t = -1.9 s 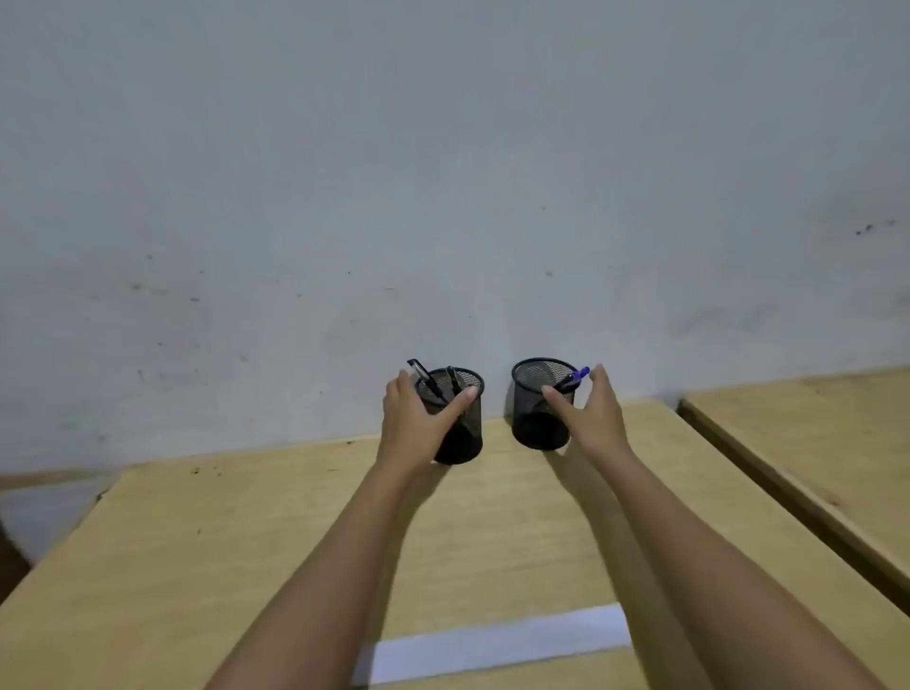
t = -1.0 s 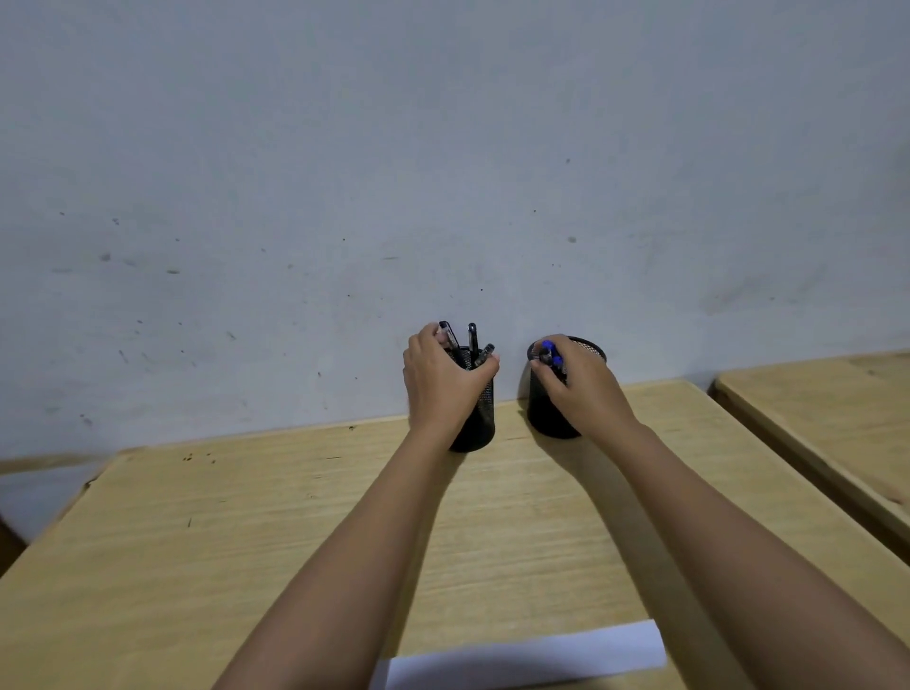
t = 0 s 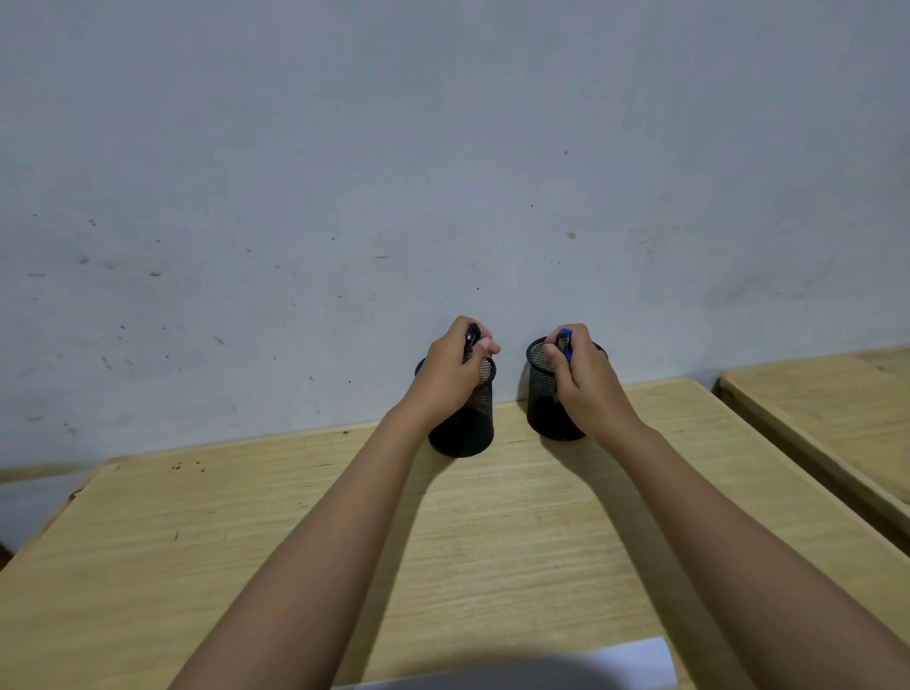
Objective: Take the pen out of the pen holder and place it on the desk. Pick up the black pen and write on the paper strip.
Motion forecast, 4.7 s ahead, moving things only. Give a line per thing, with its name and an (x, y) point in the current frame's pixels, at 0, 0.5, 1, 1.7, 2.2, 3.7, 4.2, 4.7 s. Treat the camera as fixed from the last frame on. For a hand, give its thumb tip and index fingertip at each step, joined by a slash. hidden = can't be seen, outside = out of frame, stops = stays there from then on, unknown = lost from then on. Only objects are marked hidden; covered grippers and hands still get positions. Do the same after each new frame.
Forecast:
black gel pen with white label: hidden hidden hidden hidden (388, 505) (328, 440) (327, 506) (536, 449)
bunch of blue and black pens: (564, 356) (562, 361) (577, 343) (586, 394) (580, 502) (568, 506) stops
clear pen cap with black clip: hidden hidden hidden hidden hidden hidden (257, 599) (135, 634)
left hand: (485, 336)/(489, 340) (495, 354)/(500, 351) (491, 342)/(499, 340) (470, 409)/(490, 404) (455, 504)/(456, 495) (253, 608)/(232, 543) (265, 603)/(267, 590) (125, 643)/(133, 649)
right hand: (547, 344)/(548, 344) (536, 351)/(546, 346) (556, 329)/(550, 330) (549, 392)/(552, 406) (517, 495)/(531, 504) (335, 479)/(334, 465) (286, 535)/(302, 527) (476, 445)/(486, 441)

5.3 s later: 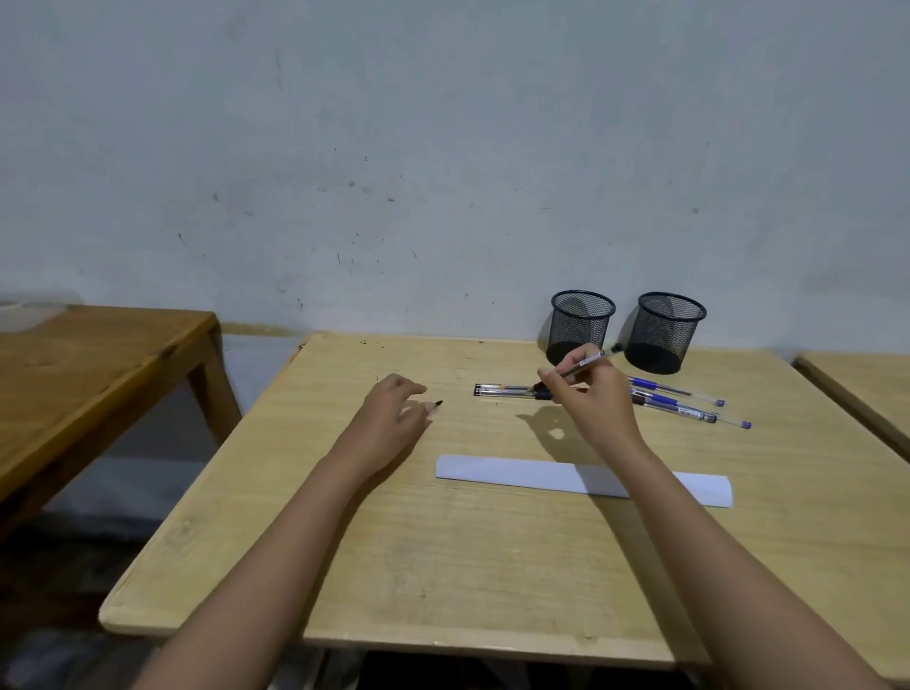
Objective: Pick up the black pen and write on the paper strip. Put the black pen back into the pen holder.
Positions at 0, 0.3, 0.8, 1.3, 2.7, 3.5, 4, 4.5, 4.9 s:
black gel pen with white label: (573, 370) (550, 382) (537, 410) (538, 405) (514, 410) (513, 411) (529, 410) (583, 370) (609, 382)
white paper strip: (583, 478) (583, 478) (603, 469) (593, 455) stops
left hand: (430, 400)/(428, 387) (443, 463)/(453, 437) (468, 457)/(471, 437) (480, 505)/(475, 447) (480, 510)/(482, 457) (480, 509)/(482, 455) (480, 509)/(484, 455) (443, 421)/(438, 393) (442, 406)/(443, 406)
right hand: (543, 368)/(560, 374) (517, 380)/(523, 384) (478, 405)/(500, 407) (489, 418)/(506, 417) (474, 435)/(498, 427) (477, 433)/(499, 427) (480, 420)/(502, 420) (538, 376)/(538, 369) (563, 385)/(559, 381)

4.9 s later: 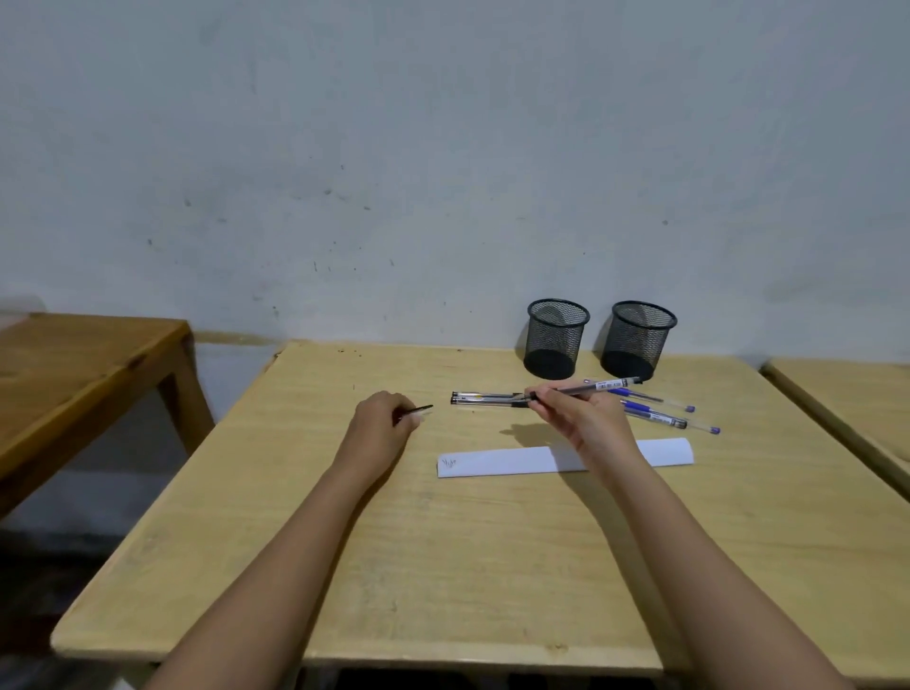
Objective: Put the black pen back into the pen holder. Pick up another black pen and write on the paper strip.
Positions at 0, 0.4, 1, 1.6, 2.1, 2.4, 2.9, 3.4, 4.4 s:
black gel pen with white label: (580, 390) (562, 385) (583, 383) (564, 360) (615, 290) (599, 287) (571, 316) (559, 329) (559, 329)
black gel pen with clear barrel: (500, 401) (500, 401) (500, 401) (500, 401) (500, 401) (500, 401) (500, 401) (500, 401) (517, 357)
clear pen cap with black clip: (414, 411) (472, 397) (507, 407) (517, 341) (647, 257) (623, 261) hidden hidden hidden
left hand: (417, 415)/(418, 415) (475, 409)/(476, 395) (511, 423)/(511, 405) (521, 352)/(522, 335) (545, 289)/(529, 274) (569, 332)/(542, 310) (564, 333)/(542, 305) (495, 372)/(477, 360) (480, 382)/(485, 370)
right hand: (536, 393)/(532, 389) (520, 386)/(516, 384) (530, 396)/(531, 393) (580, 377)/(589, 368) (590, 309)/(599, 304) (581, 295)/(584, 295) (559, 310)/(560, 309) (566, 355)/(568, 342) (501, 360)/(509, 359)

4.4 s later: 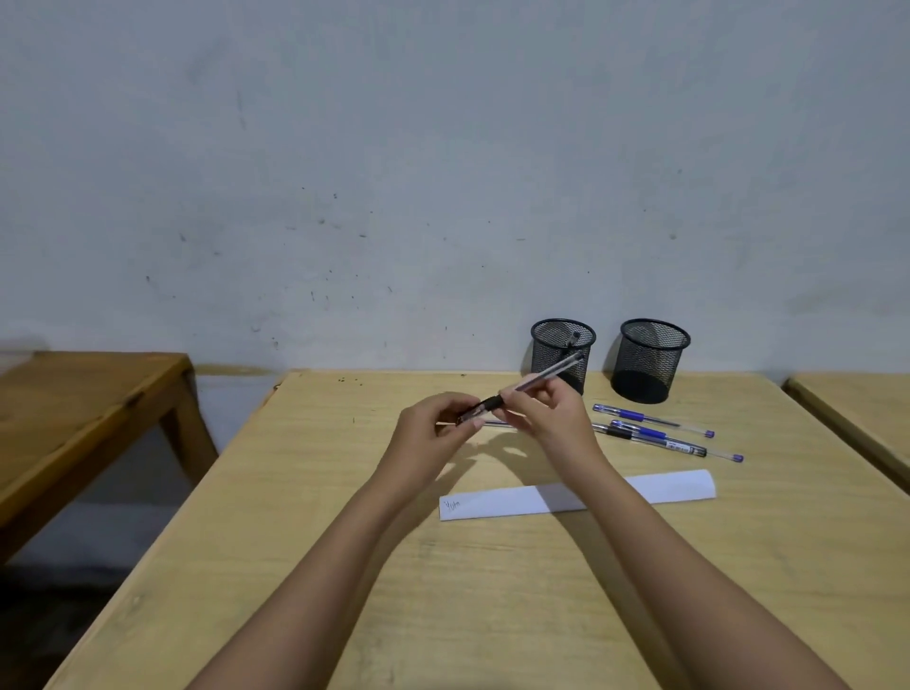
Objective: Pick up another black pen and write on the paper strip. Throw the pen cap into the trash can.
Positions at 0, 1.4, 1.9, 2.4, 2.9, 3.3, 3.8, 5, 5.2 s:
black gel pen with clear barrel: (520, 387) (570, 412) (559, 413) (515, 448) (516, 459) (519, 458) (525, 460) (589, 402) (597, 394)
clear pen cap with black clip: (468, 415) (428, 440) (427, 442) (427, 442) (427, 442) (427, 442) (427, 442) (502, 413) (525, 407)
left hand: (482, 417)/(487, 405) (428, 441)/(432, 434) (433, 446)/(433, 434) (471, 578)/(463, 499) (472, 584)/(462, 500) (470, 580)/(462, 499) (472, 584)/(462, 500) (503, 430)/(503, 416) (531, 418)/(530, 405)
right hand: (504, 392)/(511, 392) (529, 413)/(538, 414) (522, 412)/(529, 417) (466, 468)/(481, 461) (472, 483)/(488, 481) (473, 480)/(491, 480) (481, 478)/(500, 480) (549, 405)/(549, 402) (562, 396)/(564, 394)

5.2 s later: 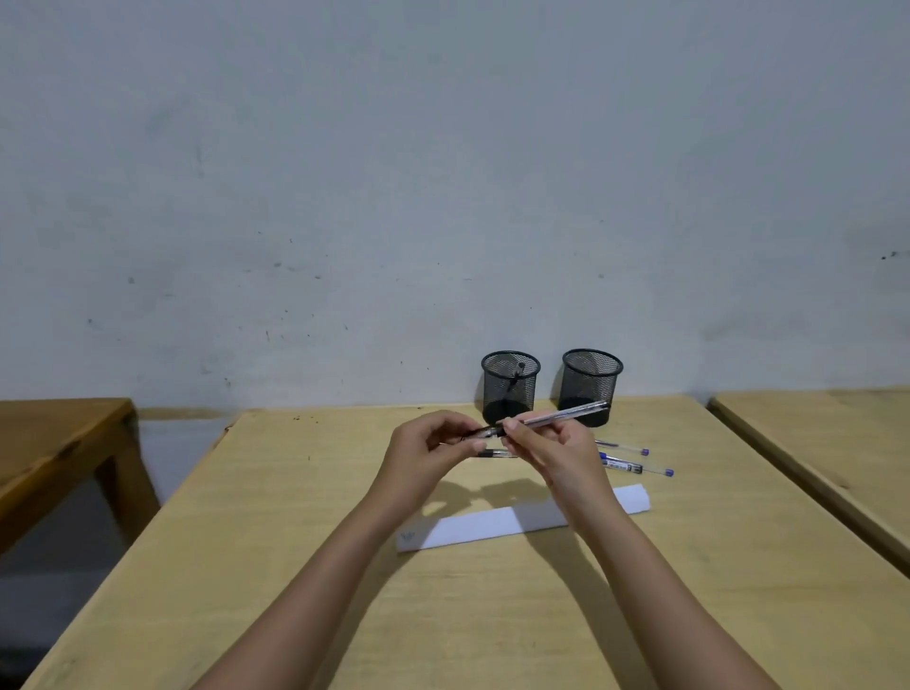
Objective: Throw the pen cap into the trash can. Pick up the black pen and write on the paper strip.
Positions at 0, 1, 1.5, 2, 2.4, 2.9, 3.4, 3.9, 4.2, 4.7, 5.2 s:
black gel pen with clear barrel: (540, 420) outside outside outside outside hidden hidden hidden hidden hidden hidden
black gel pen with amber-tinted barrel: (486, 454) (486, 454) (486, 454) (486, 454) (486, 454) (486, 454) (486, 454) (456, 449) (429, 409) (461, 397) (547, 364)
clear pen cap with black clip: hidden hidden hidden hidden hidden hidden hidden hidden (405, 455) (402, 430) (349, 469)
left hand: (480, 445)/(479, 433) outside/(902, 567) outside outside outside (712, 520)/(699, 490) (402, 468)/(395, 459) (379, 484)/(369, 457) (402, 462)/(402, 445) (401, 430)/(414, 434) (345, 472)/(353, 469)
right hand: (506, 422)/(508, 421) outside outside outside outside (902, 644)/(904, 607) (490, 447)/(484, 429) (446, 446)/(439, 447) (416, 414)/(419, 408) (433, 403)/(433, 399) (522, 360)/(524, 360)

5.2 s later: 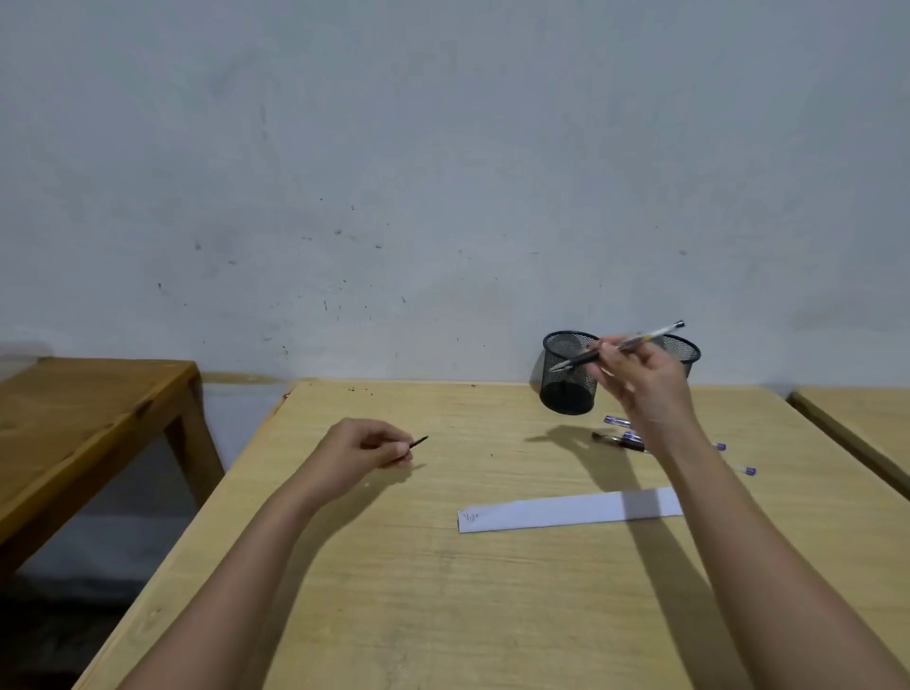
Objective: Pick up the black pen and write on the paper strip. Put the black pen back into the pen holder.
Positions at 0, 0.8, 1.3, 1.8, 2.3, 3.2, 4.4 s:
black gel pen with amber-tinted barrel: (619, 347) (556, 418) (531, 439) (536, 452) (527, 457) (527, 453) (591, 428)
clear pen cap with black clip: (411, 445) (448, 453) (446, 458) (446, 458) (446, 458) (446, 458) (447, 451)
left hand: (407, 447)/(416, 446) (454, 448)/(455, 434) (489, 592)/(475, 510) (490, 594)/(471, 510) (489, 594)/(471, 510) (488, 592)/(471, 510) (451, 452)/(445, 460)
right hand: (603, 342)/(604, 342) (545, 409)/(542, 420) (485, 456)/(494, 457) (487, 493)/(508, 491) (481, 495)/(505, 492) (486, 495)/(506, 491) (552, 444)/(550, 433)

